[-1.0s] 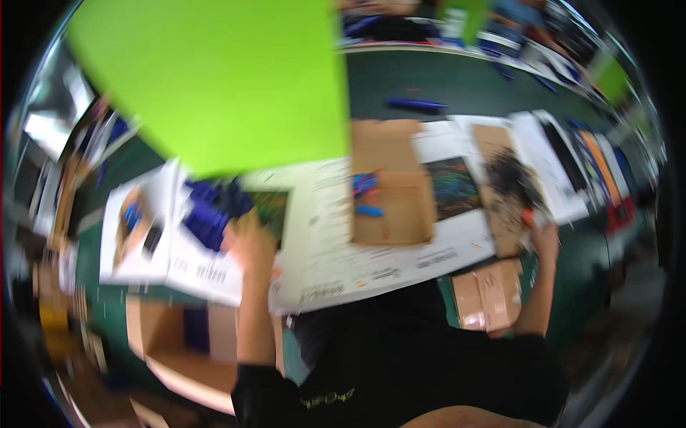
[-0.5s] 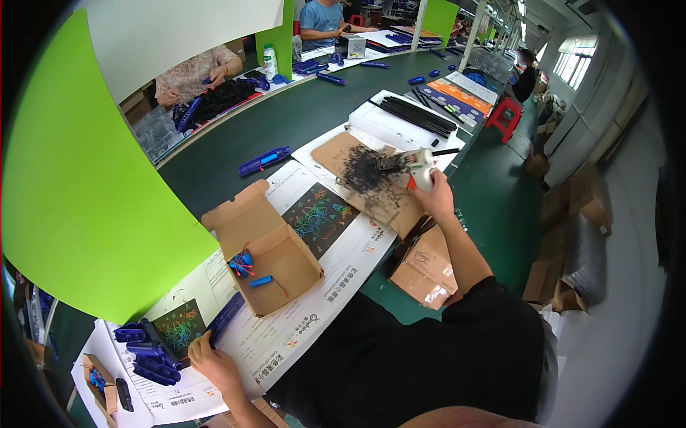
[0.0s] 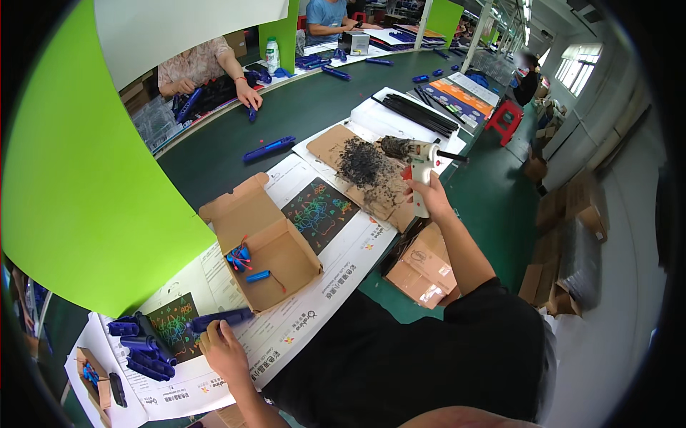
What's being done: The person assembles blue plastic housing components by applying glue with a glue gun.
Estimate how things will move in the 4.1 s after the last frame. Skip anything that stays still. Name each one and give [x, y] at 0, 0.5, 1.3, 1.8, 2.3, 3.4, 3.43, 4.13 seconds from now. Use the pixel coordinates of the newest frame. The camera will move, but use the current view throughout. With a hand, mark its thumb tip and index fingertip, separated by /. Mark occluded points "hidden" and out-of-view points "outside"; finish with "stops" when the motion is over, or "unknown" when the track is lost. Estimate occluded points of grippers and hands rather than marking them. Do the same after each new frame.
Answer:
white hot glue gun: [420, 156] [361, 186] [291, 275] [313, 292] [312, 291] [367, 156] [379, 150] [390, 183]
dark blue plastic housing: [221, 319] [209, 338] [245, 318] [245, 317] [243, 319] [231, 335] stops
left hand: [222, 326]/[219, 325] [214, 331]/[209, 324] [232, 323]/[252, 313] [229, 324]/[242, 303] [227, 325]/[247, 312] [219, 335]/[227, 316] stops
right hand: [411, 183]/[408, 175] [363, 230]/[351, 206] [318, 302]/[296, 295] [334, 316]/[318, 308] [332, 316]/[318, 304] [371, 175]/[364, 171] [381, 169]/[374, 165] [263, 286]/[262, 278]

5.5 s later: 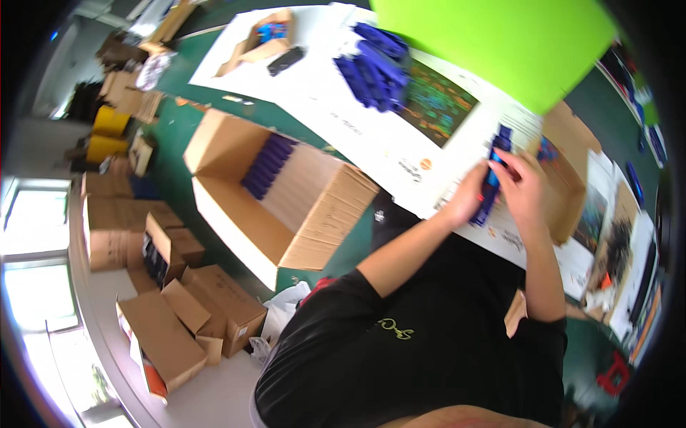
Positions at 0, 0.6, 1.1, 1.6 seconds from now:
dark blue plastic housing: [492, 178] [505, 180] [601, 105] [579, 110]
light blue battery with red wire: [494, 169] [506, 171] [606, 111] hidden
left hand: [482, 158]/[502, 174] [511, 182]/[515, 187] [482, 173]/[485, 170] [492, 182]/[490, 183]
right hand: [498, 166]/[499, 152] [522, 171]/[527, 150] [613, 117]/[611, 117] [596, 113]/[605, 121]

